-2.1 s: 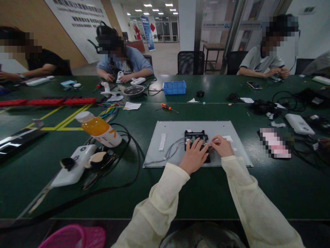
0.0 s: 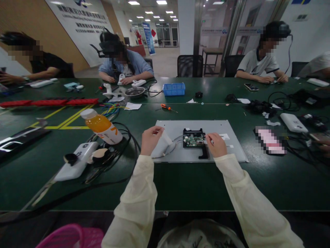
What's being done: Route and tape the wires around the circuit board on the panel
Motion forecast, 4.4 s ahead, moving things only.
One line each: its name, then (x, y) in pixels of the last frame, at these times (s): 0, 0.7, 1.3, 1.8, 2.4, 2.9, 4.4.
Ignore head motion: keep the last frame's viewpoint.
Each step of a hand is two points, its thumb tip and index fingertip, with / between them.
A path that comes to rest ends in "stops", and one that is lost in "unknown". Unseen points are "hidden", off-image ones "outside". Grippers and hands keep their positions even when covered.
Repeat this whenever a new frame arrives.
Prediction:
long white tape strip: (167, 138) (170, 148) (173, 150) (173, 152) (173, 151) (173, 152) (170, 141)
left hand: (162, 131)/(164, 131) (167, 141)/(167, 136) (171, 148)/(173, 146) (171, 149)/(172, 145) (169, 145)/(172, 144) (173, 148)/(175, 146) (169, 148)/(170, 148)
right hand: (208, 137)/(205, 138) (182, 163)/(177, 152) (178, 168)/(173, 159) (179, 168)/(174, 160) (186, 157)/(181, 154) (188, 155)/(182, 153) (209, 139)/(206, 136)

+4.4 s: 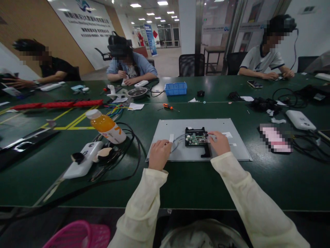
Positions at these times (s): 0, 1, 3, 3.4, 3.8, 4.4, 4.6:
long white tape strip: (171, 139) (165, 138) (164, 135) stops
small white tape piece: (209, 138) (214, 135) (219, 135) stops
left hand: (171, 147)/(172, 146) (166, 146)/(168, 147) (169, 146)/(171, 144) (170, 146)/(171, 146) (172, 145)/(173, 144) (191, 137)/(187, 128) (191, 139)/(188, 130)
right hand: (211, 137)/(207, 134) (217, 138)/(216, 136) (202, 128)/(197, 127) (198, 134)/(201, 128) (195, 137)/(198, 129) stops

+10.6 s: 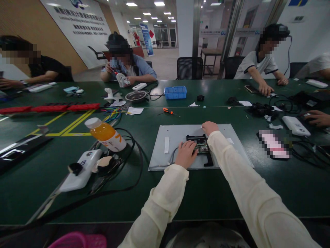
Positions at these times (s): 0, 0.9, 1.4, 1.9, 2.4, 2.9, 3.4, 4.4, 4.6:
small white tape piece: (221, 141) (221, 141) (221, 141) (220, 142) (220, 142) (219, 141) (214, 144) (209, 146) (209, 146)
small white tape piece: (202, 127) (192, 136) (192, 137) hidden hidden hidden hidden hidden hidden
right hand: (204, 128)/(204, 129) (192, 135)/(192, 136) (192, 135)/(191, 136) (202, 135)/(199, 133) (223, 142)/(221, 138) (222, 143)/(220, 139) (217, 144)/(214, 143) (211, 148)/(209, 147) (211, 148)/(209, 147)

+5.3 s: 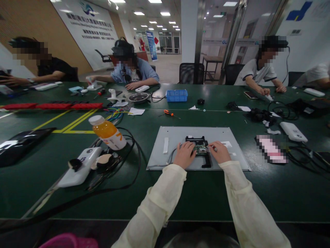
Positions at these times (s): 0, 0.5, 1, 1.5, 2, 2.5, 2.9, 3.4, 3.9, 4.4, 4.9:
long white tape strip: (166, 145) (166, 145) (166, 145) (166, 145) (166, 137) (167, 141) (171, 144) (175, 156) (171, 153) (173, 154) (175, 156)
left hand: (195, 151)/(197, 146) (195, 152)/(197, 146) (195, 151)/(196, 146) (194, 150)/(196, 145) (168, 142)/(167, 134) (165, 142)/(168, 138) (165, 137)/(167, 136) (171, 148)/(173, 148) (169, 150)/(171, 143) (174, 154)/(176, 155) (173, 156)/(176, 153)
right hand: (211, 147)/(208, 147) (211, 147)/(208, 147) (212, 146)/(209, 146) (211, 146)/(208, 146) (208, 147)/(205, 146) (208, 147)/(205, 146) (209, 147)/(205, 146) (194, 156)/(188, 150) (176, 171)/(170, 164) (176, 172)/(170, 165) (178, 165)/(174, 166)

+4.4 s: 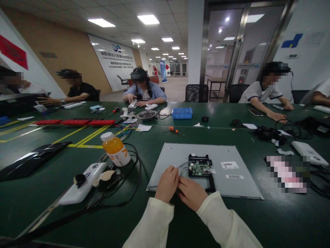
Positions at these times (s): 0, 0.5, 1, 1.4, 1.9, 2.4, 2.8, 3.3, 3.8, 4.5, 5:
long white tape strip: (178, 173) (179, 175) (179, 174) (179, 174) (179, 174) (181, 177) (181, 178) (181, 175) (183, 177) (178, 165) (174, 163)
small white tape piece: (213, 171) (213, 171) (213, 171) (213, 171) (213, 171) (213, 171) (213, 171) (213, 171) (215, 170) (219, 166) (227, 165)
left hand: (178, 173)/(180, 174) (177, 176)/(181, 172) (177, 175)/(180, 170) (177, 176)/(180, 170) (177, 176)/(179, 168) (179, 177)/(179, 169) (179, 177)/(180, 167) (183, 175)/(184, 166) (186, 182)/(187, 176) (180, 172)/(181, 173) (175, 172)/(176, 172)
right hand: (179, 194)/(173, 185) (182, 186)/(178, 186) (183, 187)/(177, 185) (183, 187)/(177, 184) (183, 186)/(178, 184) (195, 173)/(190, 170) (221, 163)/(216, 161) (222, 168)/(218, 165) (217, 175)/(213, 167) (222, 167)/(218, 165) (236, 168)/(230, 163)

